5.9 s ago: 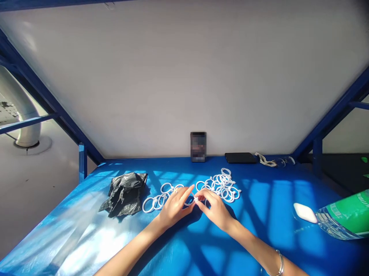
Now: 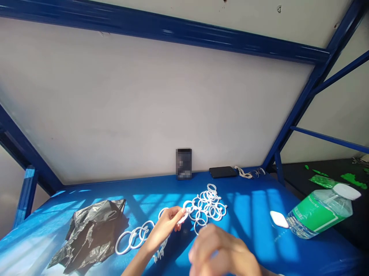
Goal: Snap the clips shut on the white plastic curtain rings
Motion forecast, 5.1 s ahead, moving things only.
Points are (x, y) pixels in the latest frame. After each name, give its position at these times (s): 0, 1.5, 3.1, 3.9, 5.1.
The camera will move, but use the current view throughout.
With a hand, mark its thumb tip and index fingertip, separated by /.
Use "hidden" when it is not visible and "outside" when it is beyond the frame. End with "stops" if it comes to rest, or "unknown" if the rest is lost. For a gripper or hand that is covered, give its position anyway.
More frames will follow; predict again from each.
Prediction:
white plastic curtain ring: (183, 217) (182, 220) (210, 199) hidden hidden
white plastic curtain ring: (164, 215) (164, 215) (164, 213) (182, 230) (183, 217)
left hand: (187, 206)/(184, 219) (188, 223)/(187, 214) (159, 215)/(164, 214) (184, 219)/(183, 227) (185, 224)/(186, 207)
right hand: (204, 263)/(191, 264) (190, 215)/(189, 219) (207, 196)/(205, 199) (188, 221)/(184, 222) (192, 214)/(189, 216)

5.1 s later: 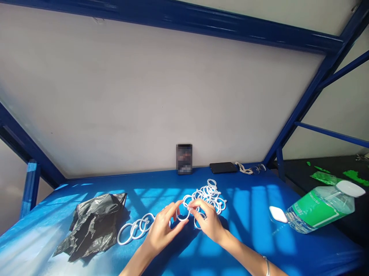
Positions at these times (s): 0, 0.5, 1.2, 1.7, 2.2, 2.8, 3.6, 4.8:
white plastic curtain ring: (183, 212) (184, 214) (205, 198) hidden hidden hidden hidden hidden
white plastic curtain ring: hidden hidden (164, 223) (168, 220) (178, 214) (183, 208) (183, 215) (208, 194)
left hand: (185, 218)/(186, 201) (187, 221)/(186, 205) (160, 217)/(168, 215) (163, 212)/(167, 214) (181, 206)/(180, 206) (186, 215)/(185, 198) (188, 220)/(183, 210) (148, 222)/(154, 208)
right hand: (191, 209)/(188, 211) (193, 209)/(192, 216) (202, 193)/(200, 195) (202, 195)/(198, 197) (182, 229)/(183, 218) (191, 209)/(184, 202) (193, 210)/(192, 216) (206, 190)/(203, 192)

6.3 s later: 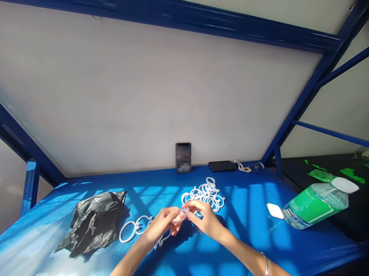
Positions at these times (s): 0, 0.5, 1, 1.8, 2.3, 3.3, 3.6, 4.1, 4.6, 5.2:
white plastic curtain ring: (180, 216) (182, 211) (181, 212) (182, 214) (195, 196) hidden hidden hidden hidden hidden
white plastic curtain ring: (127, 232) (127, 232) (127, 232) (127, 232) (139, 225) (160, 213) (178, 216) (183, 217) (199, 194) hidden
white plastic curtain ring: (142, 225) (142, 225) (142, 225) (142, 225) (142, 225) (162, 211) stops
left hand: (182, 207)/(181, 222) (187, 219)/(183, 201) (187, 218)/(183, 203) (187, 222)/(184, 205) (158, 207)/(156, 197) (162, 210)/(165, 201) (180, 216)/(183, 208) (185, 223)/(188, 208) (170, 227)/(168, 215) (166, 237)/(166, 235)
right hand: (185, 212)/(181, 210) (189, 207)/(186, 207) (191, 209)/(186, 207) (191, 209)/(190, 214) (199, 192)/(197, 194) (198, 195)/(195, 197) (184, 217)/(180, 211) (189, 211)/(184, 214) (200, 190)/(198, 191) (199, 196)/(195, 193)

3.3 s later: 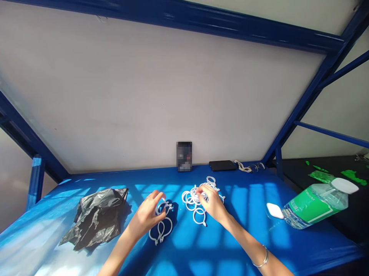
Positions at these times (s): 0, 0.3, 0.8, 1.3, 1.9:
white plastic curtain ring: (161, 209) (179, 213) (184, 214) (200, 192) hidden
left hand: (163, 208)/(166, 198) (181, 213)/(184, 206) (185, 220)/(188, 206) (171, 224)/(169, 212) (167, 233)/(166, 232)
right hand: (198, 193)/(195, 196) (184, 215)/(181, 208) (189, 208)/(184, 211) (201, 188)/(198, 189) (200, 194)/(196, 192)

